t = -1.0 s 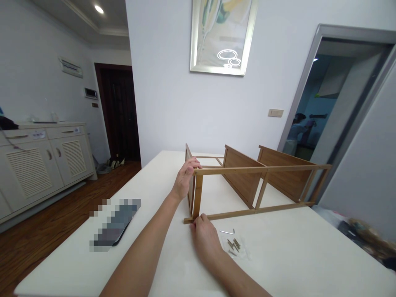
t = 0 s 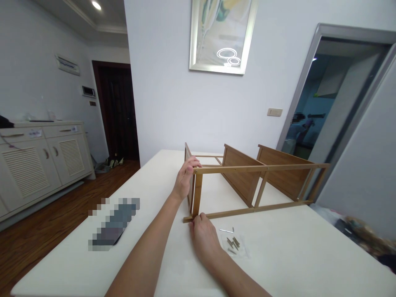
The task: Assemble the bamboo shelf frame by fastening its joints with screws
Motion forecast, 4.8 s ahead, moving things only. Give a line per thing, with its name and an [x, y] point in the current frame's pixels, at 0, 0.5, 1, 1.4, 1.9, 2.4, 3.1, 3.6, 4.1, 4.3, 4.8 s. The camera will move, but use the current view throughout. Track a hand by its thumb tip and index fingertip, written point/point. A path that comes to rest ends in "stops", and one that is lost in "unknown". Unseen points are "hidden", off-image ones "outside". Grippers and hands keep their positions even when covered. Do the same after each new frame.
silver hex key: [228, 231] [228, 231] [228, 231] [227, 231] [226, 231] [227, 210] [207, 175] [201, 176] stops
brass-colored screw: [193, 221] [194, 222] [199, 225] [217, 222] stops
left hand: [190, 165]/[203, 167] [190, 165]/[203, 167] [190, 165]/[203, 168] [196, 168]/[203, 168] stops
right hand: [196, 221]/[194, 225] [193, 225]/[194, 224] [204, 228]/[199, 226] [228, 226]/[223, 226] [237, 228]/[231, 232] [239, 217]/[229, 213] [209, 178]/[206, 176] [208, 183]/[201, 185] [207, 183]/[197, 186] [203, 182]/[197, 184] [203, 187]/[194, 181]

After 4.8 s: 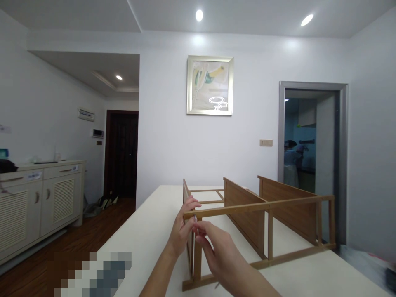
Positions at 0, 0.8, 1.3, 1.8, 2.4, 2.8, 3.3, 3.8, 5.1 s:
silver hex key: [196, 220] [196, 219] [196, 220] [194, 222] [239, 269] outside outside outside outside
left hand: [195, 215]/[200, 208] [196, 215]/[200, 207] [198, 217]/[199, 206] [196, 220]/[199, 208] [196, 219]/[198, 207] [197, 219]/[196, 202] [189, 250]/[187, 241] [197, 281]/[190, 265] [193, 269]/[196, 266]
right hand: [201, 236]/[192, 229] [197, 216]/[200, 220] [198, 217]/[199, 223] [197, 226]/[195, 231] [248, 278]/[244, 286] outside [227, 269]/[221, 265] [191, 257]/[193, 260] [194, 247]/[198, 255]

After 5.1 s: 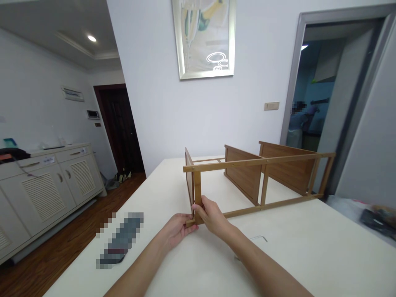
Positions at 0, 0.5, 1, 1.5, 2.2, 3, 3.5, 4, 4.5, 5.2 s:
brass-colored screw: [216, 228] [216, 228] [216, 228] [216, 227] [206, 228] [197, 227] stops
right hand: [194, 204]/[199, 209] [211, 217]/[207, 218] [214, 216]/[208, 214] [224, 225]/[218, 229] [210, 227]/[209, 230] [200, 229]/[202, 228] [200, 228]/[202, 228] [199, 227]/[200, 230] [201, 230]/[199, 229] [203, 229]/[201, 232]

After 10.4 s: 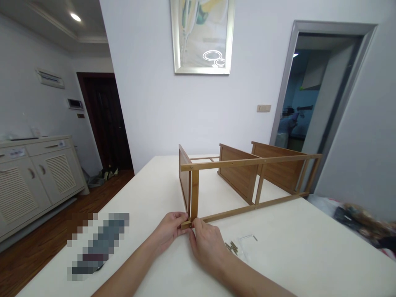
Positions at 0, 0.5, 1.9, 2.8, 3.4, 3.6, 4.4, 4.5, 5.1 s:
silver hex key: [250, 237] [250, 237] [251, 235] [206, 246] [206, 248] [198, 249] [195, 249] [195, 250] [190, 256]
brass-colored screw: [190, 225] hidden [186, 238] stops
left hand: [191, 212]/[191, 218] [191, 213]/[191, 219] [189, 216]/[191, 218] [189, 226]/[192, 220] [177, 234]/[173, 226] [176, 233]/[175, 231] [182, 239]/[178, 238] [182, 239]/[179, 239] [184, 240]/[181, 240]
right hand: [195, 229]/[194, 230] [196, 231]/[191, 232] [258, 236]/[258, 243] [217, 253]/[208, 255] [215, 255]/[206, 256] [207, 255]/[200, 255] [193, 263]/[193, 257] [193, 260]/[193, 261] [192, 263]/[190, 273]

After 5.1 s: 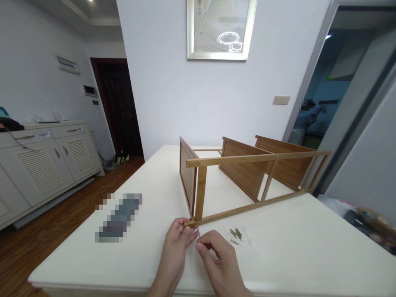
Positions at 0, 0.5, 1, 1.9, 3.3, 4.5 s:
right hand: [200, 242]/[198, 250] [200, 245]/[199, 253] [204, 248]/[197, 252] [205, 251]/[194, 252] [211, 249]/[197, 242] [206, 248]/[202, 250]

